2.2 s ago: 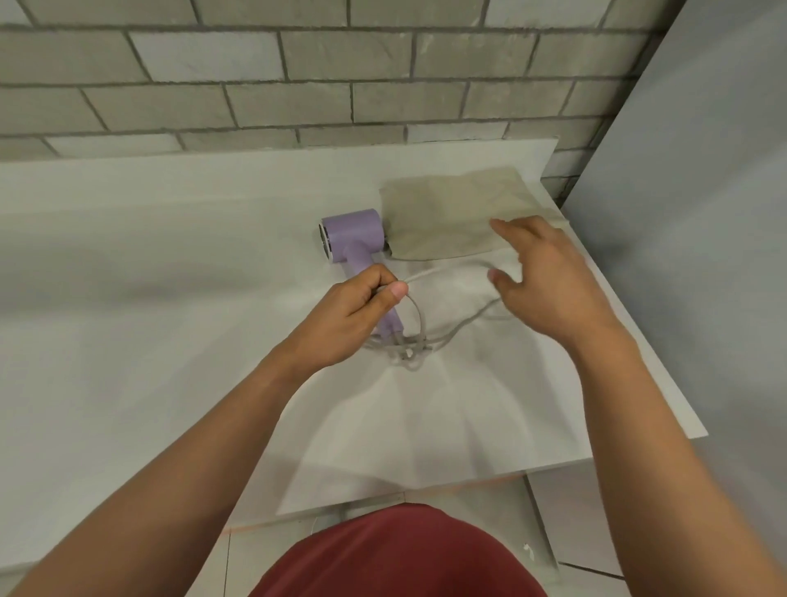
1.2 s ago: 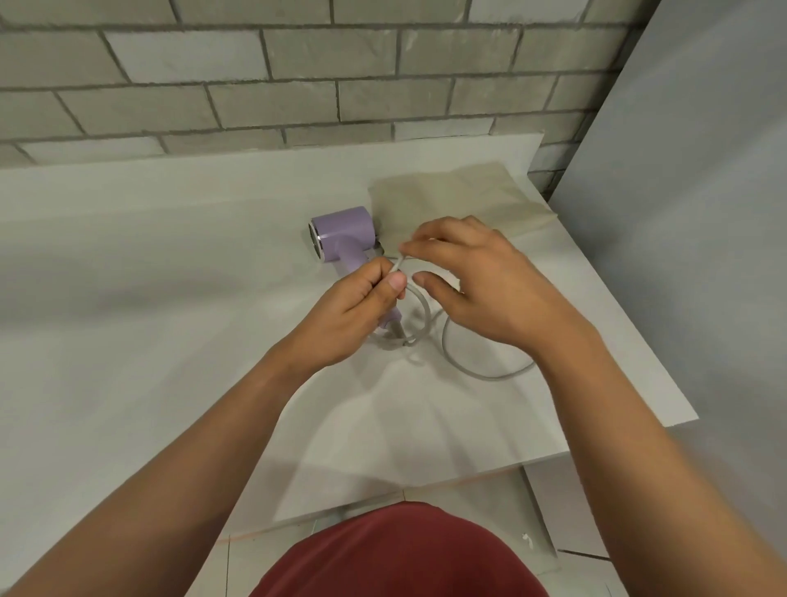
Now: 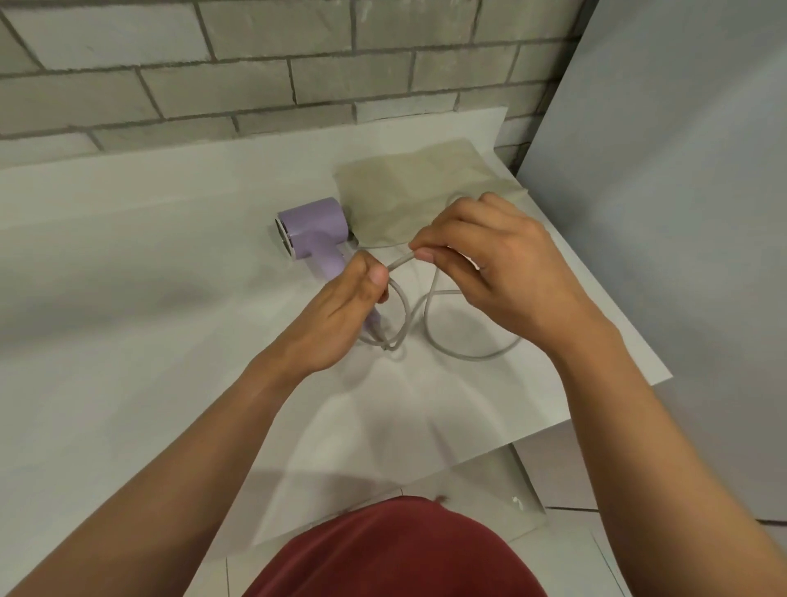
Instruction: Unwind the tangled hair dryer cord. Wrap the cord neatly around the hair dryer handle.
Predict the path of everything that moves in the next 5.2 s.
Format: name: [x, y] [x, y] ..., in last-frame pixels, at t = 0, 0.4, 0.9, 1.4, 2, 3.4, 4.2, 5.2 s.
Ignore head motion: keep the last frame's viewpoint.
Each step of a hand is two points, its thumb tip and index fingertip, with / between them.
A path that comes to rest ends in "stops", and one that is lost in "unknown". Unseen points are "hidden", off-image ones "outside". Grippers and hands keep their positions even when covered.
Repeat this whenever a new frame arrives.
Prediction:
purple hair dryer with grey cord: [325, 252] [335, 255] [327, 254] [322, 263] [316, 273] [307, 275] [314, 274] [243, 263]
left hand: [377, 261]/[381, 293] [370, 266]/[382, 294] [357, 314]/[348, 316] [339, 358]/[357, 342] [311, 349]/[306, 315] [410, 447]/[404, 421] [303, 290]/[326, 279] [282, 269]/[343, 235]
right hand: [424, 241]/[419, 240] [466, 229]/[458, 229] [577, 268]/[572, 270] [563, 347]/[549, 346] [484, 307]/[467, 294] [502, 375]/[473, 340] [408, 440]/[421, 436] [327, 213]/[332, 209]

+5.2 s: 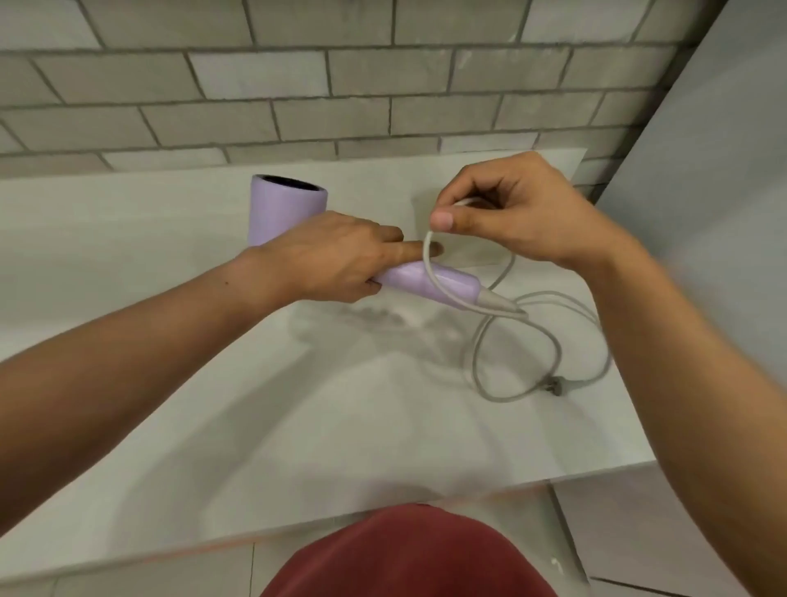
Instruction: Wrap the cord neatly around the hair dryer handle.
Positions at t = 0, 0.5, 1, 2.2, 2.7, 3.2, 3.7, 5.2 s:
purple hair dryer with grey cord: [350, 259] [294, 236] [307, 225] [319, 263] [342, 247] [361, 229] [334, 214] [348, 235]
left hand: [374, 271]/[433, 246] [379, 259]/[394, 194] [371, 221]/[425, 182] [365, 275]/[425, 265] [383, 256]/[418, 229] [406, 237]/[476, 184] [380, 218]/[439, 183] [440, 275]/[419, 202]
right hand: [433, 221]/[436, 219] [433, 216]/[438, 210] [434, 202]/[435, 215] [425, 236]/[425, 243] [457, 222]/[458, 234] [476, 260]/[468, 266] [439, 326]/[418, 307] [439, 209]/[451, 209]

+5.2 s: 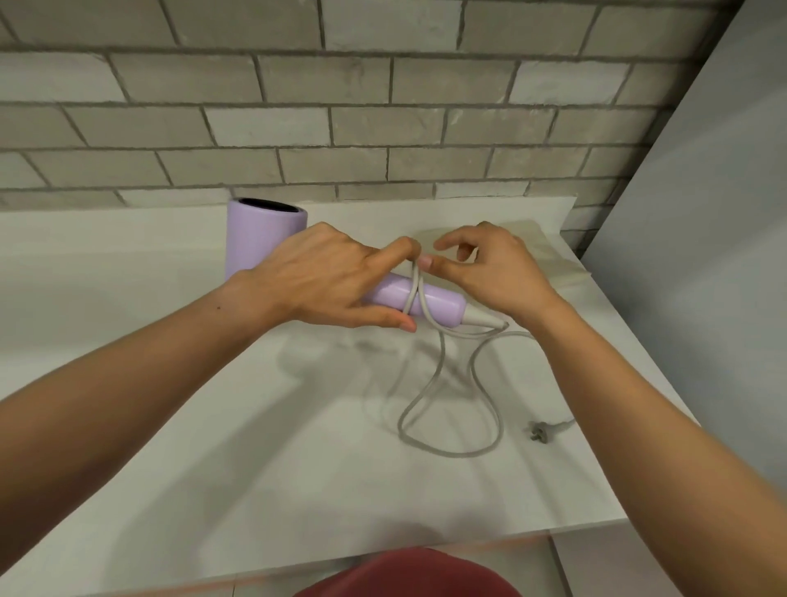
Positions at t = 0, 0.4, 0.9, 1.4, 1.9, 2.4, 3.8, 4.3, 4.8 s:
purple hair dryer with grey cord: [332, 278] [329, 284] [359, 292] [375, 299] [357, 324] [381, 270] [393, 293] [381, 268] [383, 274]
left hand: [415, 320]/[400, 250] [411, 328]/[394, 259] [440, 344]/[426, 270] [360, 263]/[342, 244] [331, 281]/[335, 265] [350, 233]/[340, 231] [360, 259]/[356, 247] [356, 237]/[330, 235] [365, 245]/[325, 220]
right hand: [420, 256]/[433, 255] [433, 344]/[415, 275] [432, 333]/[437, 292] [421, 360]/[437, 307] [430, 337]/[424, 337] [440, 323]/[426, 299] [475, 276]/[453, 246] [442, 334]/[428, 314] [479, 346]/[460, 344]

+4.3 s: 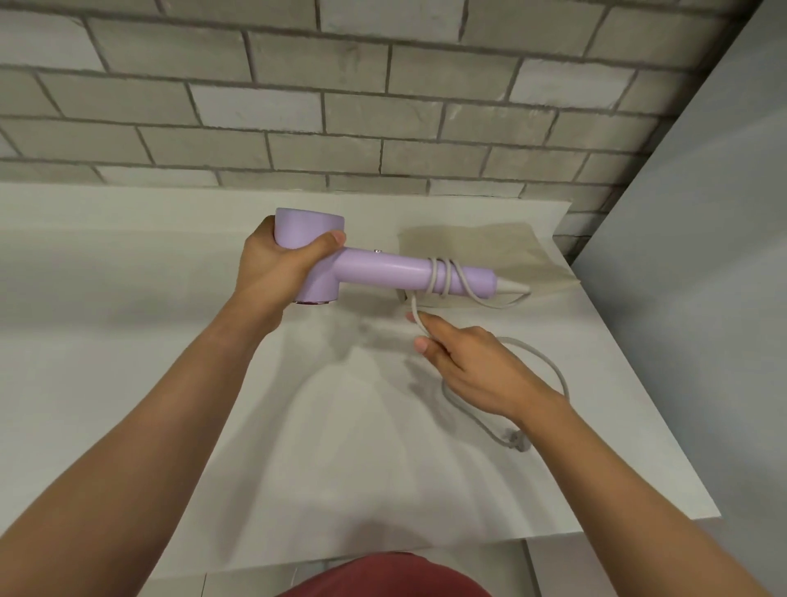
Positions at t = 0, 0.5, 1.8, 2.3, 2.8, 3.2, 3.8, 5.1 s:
purple hair dryer with grey cord: [363, 267] [363, 274] [359, 250] [347, 272] [375, 324] [376, 320] [387, 277] [400, 324]
left hand: [337, 233]/[312, 228] [347, 242]/[306, 213] [318, 216]/[311, 206] [329, 234]/[287, 216] [367, 294]/[346, 244] [350, 282]/[347, 239] [350, 241]/[343, 215] [388, 293]/[370, 250]
right hand: [421, 339]/[409, 317] [457, 356]/[437, 351] [406, 327]/[395, 295] [421, 388]/[403, 379] [486, 263]/[486, 253] [471, 272]/[465, 267] [437, 325]/[438, 318] [483, 281]/[474, 272]

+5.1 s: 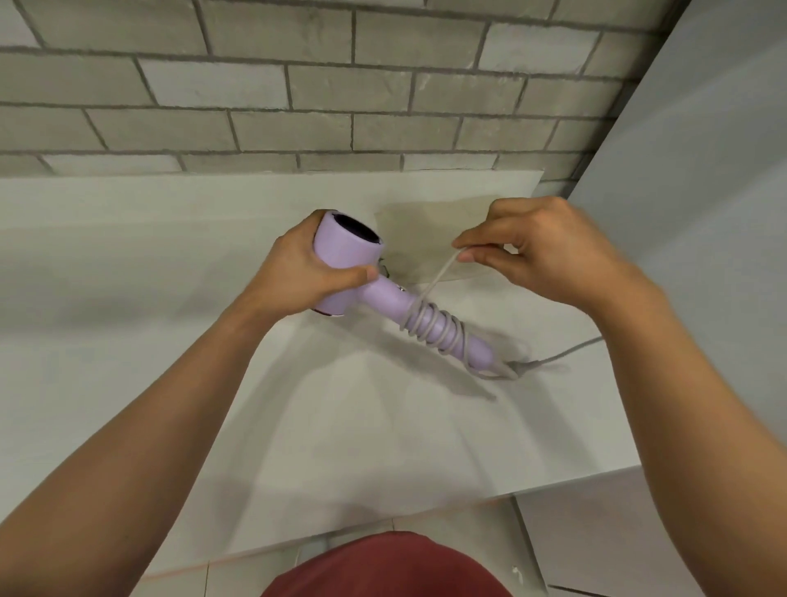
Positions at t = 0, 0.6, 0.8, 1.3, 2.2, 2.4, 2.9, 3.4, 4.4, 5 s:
purple hair dryer with grey cord: [386, 298] [383, 301] [384, 284] [372, 240] [377, 301] [382, 315] [390, 293] [397, 216] [380, 277] [411, 281]
left hand: [372, 268]/[350, 226] [356, 258]/[353, 220] [349, 245]/[345, 210] [347, 204]/[311, 191] [367, 272]/[340, 216] [372, 288]/[358, 229] [360, 253]/[352, 202] [359, 182]/[332, 159] [374, 252]/[347, 202] [394, 241]/[381, 200]
right hand: [467, 248]/[457, 240] [446, 250]/[426, 237] [444, 271]/[421, 248] [403, 314]/[384, 284] [467, 228]/[453, 223] [471, 214]/[454, 203] [470, 236]/[454, 214] [428, 268]/[419, 259] [451, 235]/[445, 233] [486, 214]/[477, 198]

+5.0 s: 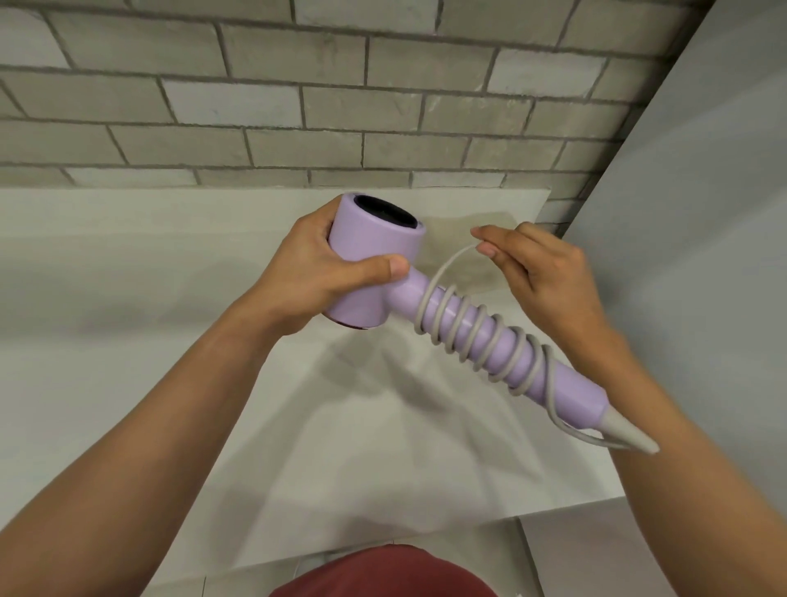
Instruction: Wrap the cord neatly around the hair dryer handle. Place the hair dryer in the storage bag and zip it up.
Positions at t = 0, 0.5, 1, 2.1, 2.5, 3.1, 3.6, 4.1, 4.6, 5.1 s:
purple hair dryer with grey cord: [417, 299] [413, 259] [385, 279] [413, 324] [413, 321] [399, 328] [360, 356] [348, 361] [346, 356] [341, 366]
left hand: [401, 262]/[389, 220] [391, 221]/[362, 196] [377, 245]/[328, 223] [417, 287]/[387, 262] [421, 285]/[397, 255] [378, 222]/[367, 222] [333, 363]/[338, 355] [327, 373]/[326, 357] [307, 353]/[306, 337] [423, 257]/[431, 251]
right hand: [492, 235]/[484, 219] [451, 299]/[440, 283] [400, 364]/[388, 347] [433, 316]/[405, 300] [402, 347]/[406, 302] [384, 352]/[391, 331] [342, 361]/[350, 363] [329, 361]/[344, 369] [363, 348]/[365, 360] [523, 268]/[523, 263]

